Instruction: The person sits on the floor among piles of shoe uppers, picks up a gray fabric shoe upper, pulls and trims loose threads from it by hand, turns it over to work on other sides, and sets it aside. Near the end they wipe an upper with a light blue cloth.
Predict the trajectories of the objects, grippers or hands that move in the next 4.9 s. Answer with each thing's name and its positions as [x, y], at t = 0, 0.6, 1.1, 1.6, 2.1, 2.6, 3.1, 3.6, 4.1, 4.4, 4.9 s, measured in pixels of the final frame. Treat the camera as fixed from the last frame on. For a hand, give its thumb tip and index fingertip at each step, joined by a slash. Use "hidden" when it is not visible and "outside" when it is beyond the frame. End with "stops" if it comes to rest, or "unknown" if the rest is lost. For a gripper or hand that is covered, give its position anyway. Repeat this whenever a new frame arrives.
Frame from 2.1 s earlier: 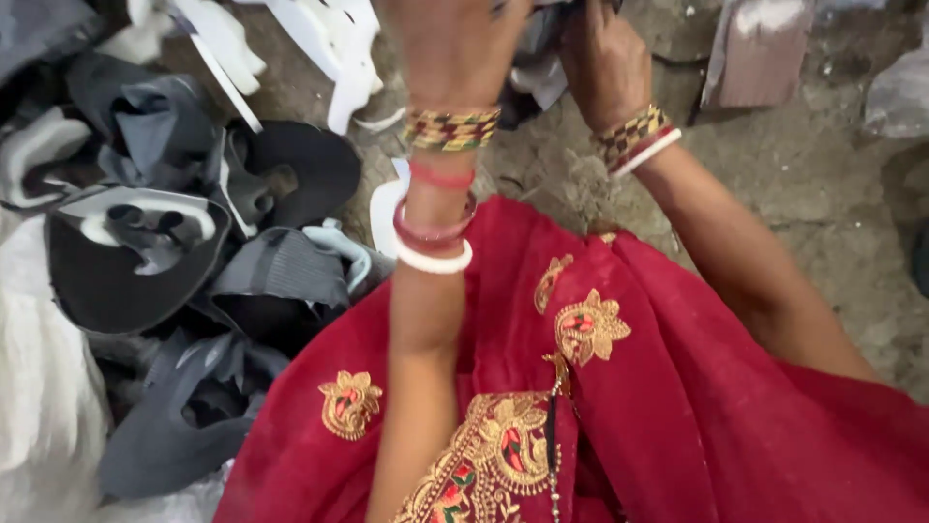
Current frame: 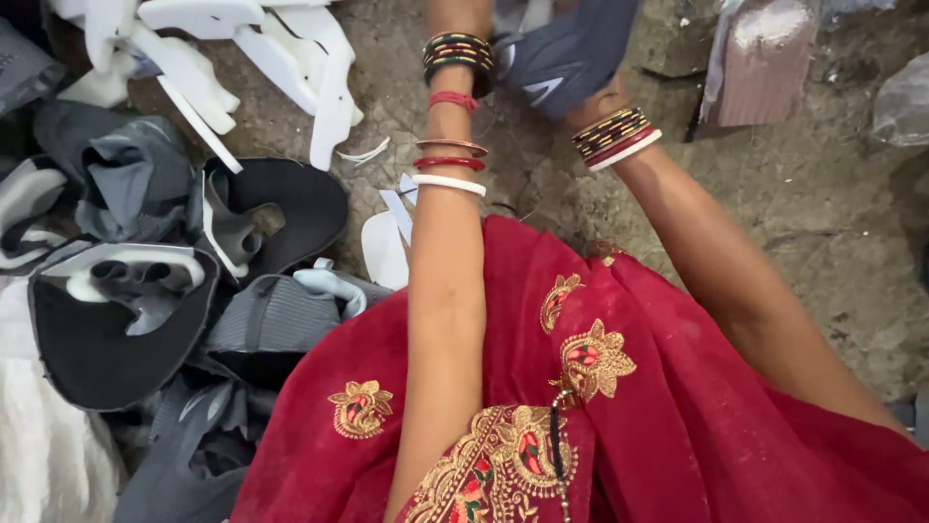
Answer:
gray shoe upper with black lining: [563, 51] [566, 64] [548, 50] [477, 41] [504, 55] [517, 59] [511, 66] [531, 63] [499, 64] [491, 55] [498, 63]
brown plastic-wrapped block: [764, 61] [764, 61] [764, 61] [764, 61] [764, 61] [824, 86] [516, 210] [446, 243] [473, 169] [484, 139] [497, 104]
right hand: [710, 44]/outside [688, 62]/[712, 10] [491, 63]/[502, 4] [546, 53]/[532, 4] [664, 109]/[728, 34] [814, 52]/[837, 42] [649, 115]/[626, 74] [639, 118]/[610, 79] [533, 90]/[516, 73] [507, 116]/[491, 92] [547, 94]/[530, 73]

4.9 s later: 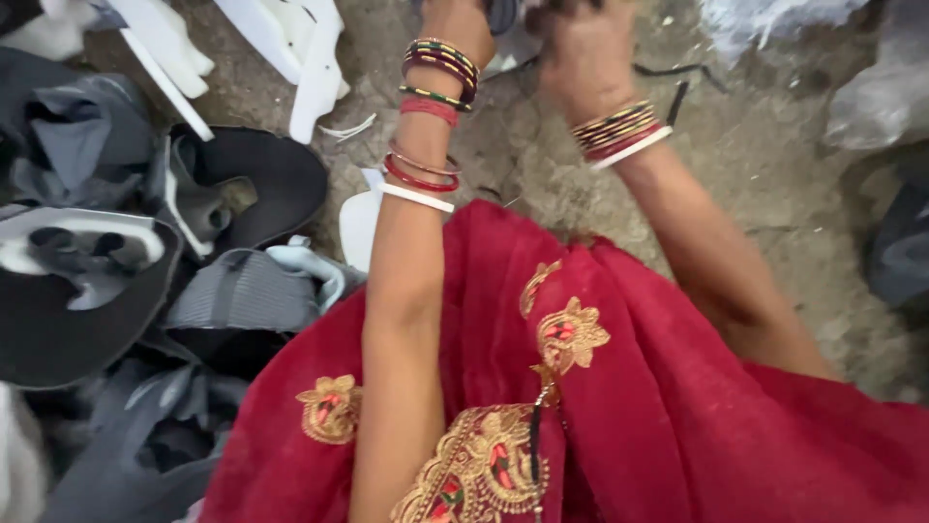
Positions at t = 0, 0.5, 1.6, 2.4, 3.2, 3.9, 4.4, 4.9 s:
gray shoe upper with black lining: [502, 17] [538, 20] [456, 53] [415, 67] [435, 53] [485, 12] outside [502, 20]
brown plastic-wrapped block: [549, 15] [530, 46] hidden hidden [463, 58] [485, 92] [569, 15] [590, 17]
left hand: [477, 24]/[477, 14] [483, 25]/outside [446, 96]/[428, 71] [423, 81]/[414, 62] [419, 68]/[411, 66] outside outside outside
right hand: [560, 45]/[544, 21] [503, 98]/[499, 70] [521, 103]/[513, 75] [457, 85]/[432, 46] [479, 115]/[457, 80] [474, 116]/[451, 85] [560, 55]/outside [601, 20]/outside

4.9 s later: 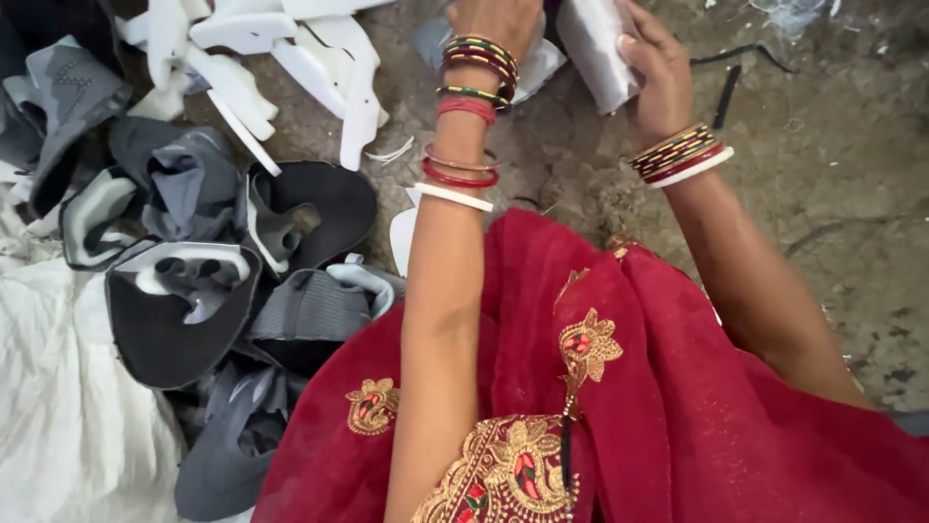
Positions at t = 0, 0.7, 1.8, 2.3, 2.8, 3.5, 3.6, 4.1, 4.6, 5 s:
gray shoe upper with black lining: [534, 51] [437, 34] outside outside hidden hidden hidden hidden hidden hidden
brown plastic-wrapped block: [598, 52] hidden [660, 43] [727, 44] [716, 35] [690, 32] [692, 29] [725, 31] stops
gray shoe upper with black lining: [309, 215] [309, 215] [309, 215] [309, 215] [309, 215] [309, 215] [309, 215] [175, 167] [464, 20] [551, 62]
gray shoe upper with white foam collar: [180, 309] [180, 309] [180, 309] [180, 309] [180, 309] [180, 309] [180, 309] [74, 212] [232, 243] [232, 243]
left hand: [525, 9]/[517, 8] outside outside outside [286, 156]/[273, 149] [303, 207]/[272, 200] [273, 201]/[257, 192] [166, 212]/[92, 205] [430, 93]/[391, 85] [502, 137]/[435, 56]
right hand: [620, 46]/[609, 1] [540, 32]/[530, 1] [659, 71]/[653, 31] [717, 72]/[739, 26] [685, 81]/[697, 36] [674, 97]/[667, 56] [680, 98]/[672, 58] [680, 86]/[672, 49] [485, 142]/[464, 99] [538, 102]/[522, 80]

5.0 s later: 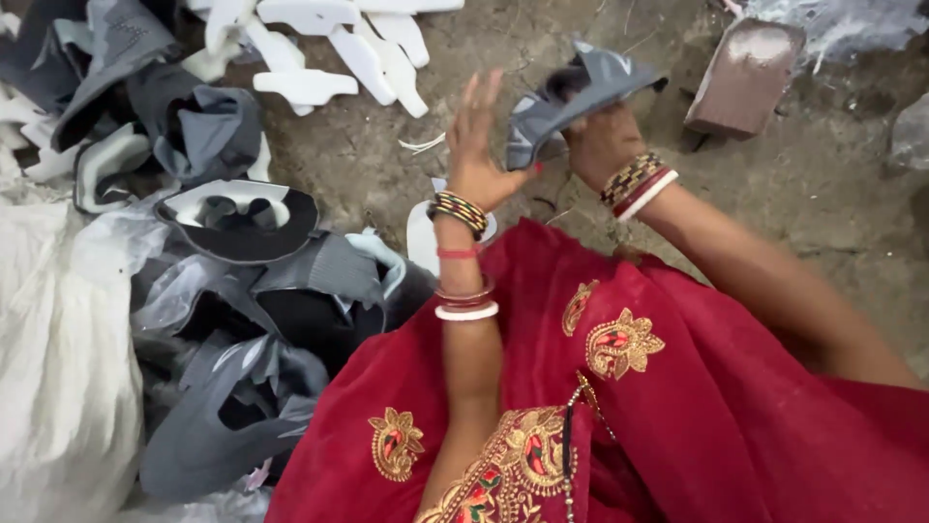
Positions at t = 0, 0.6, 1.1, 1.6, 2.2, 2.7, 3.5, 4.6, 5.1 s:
gray shoe upper with black lining: [578, 96] [513, 89] [590, 125] [586, 124] [595, 107] [564, 119] [539, 115] [529, 110] [517, 55]
left hand: [533, 158]/[486, 73] [524, 143]/[526, 112] [525, 95]/[509, 69] [526, 76]/[532, 37] [501, 82]/[531, 61] [475, 116]/[487, 108] [490, 124]/[479, 115] [419, 126]/[430, 90] [499, 19]/[501, 32]
right hand: [568, 130]/[554, 108] [516, 110]/[520, 91] [523, 143]/[520, 102] [537, 130]/[539, 92] [536, 140]/[524, 99] [533, 145]/[521, 100] [521, 138]/[513, 99] [511, 130]/[507, 98] [546, 113]/[505, 77]

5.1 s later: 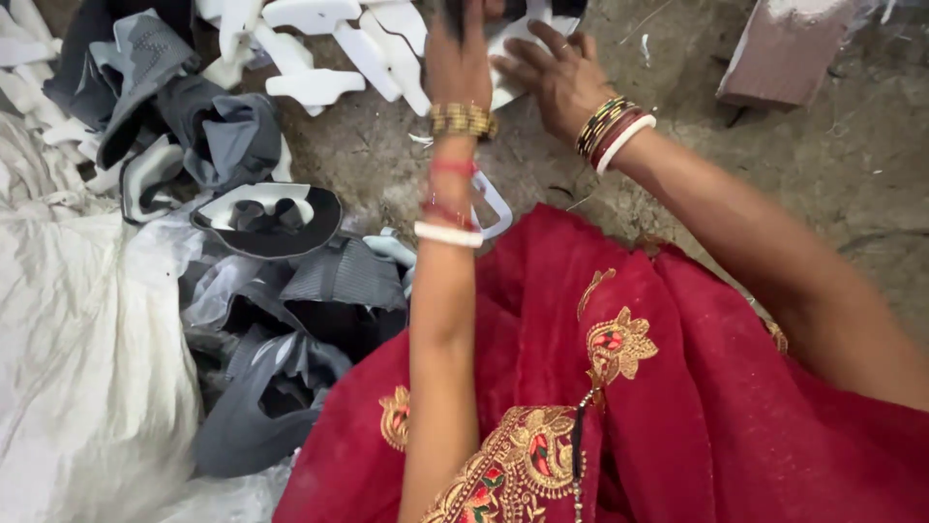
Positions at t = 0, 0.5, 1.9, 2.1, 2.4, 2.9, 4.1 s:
brown plastic-wrapped block: [785, 51] [785, 51] hidden hidden hidden [881, 30] [629, 45]
gray shoe upper with black lining: [508, 32] [522, 2] outside outside outside [568, 4] outside
left hand: outside/[486, 10] outside outside outside outside outside outside
right hand: [542, 92]/[495, 58] [547, 45]/outside unknown

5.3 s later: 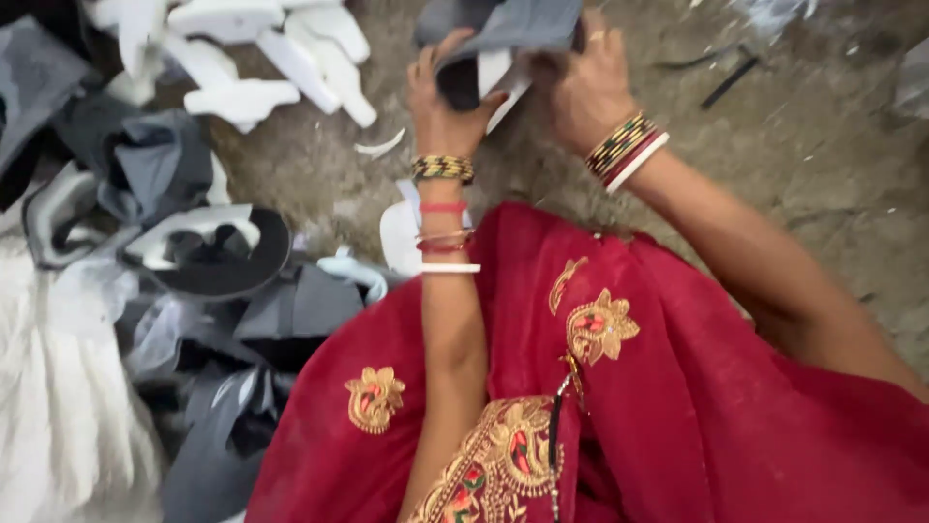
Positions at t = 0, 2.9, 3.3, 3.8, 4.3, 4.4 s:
brown plastic-wrapped block: [549, 70] outside outside [614, 43] [506, 27] [467, 23]
gray shoe upper with black lining: [493, 44] outside outside outside [436, 30] [400, 44]
left hand: [495, 99]/[456, 46] outside outside outside [434, 52]/[421, 33] [436, 53]/[421, 33]
right hand: [554, 92]/[531, 64] [653, 7]/outside [650, 4]/outside [638, 68]/[603, 19] [501, 73]/[481, 38] [487, 59]/[457, 26]

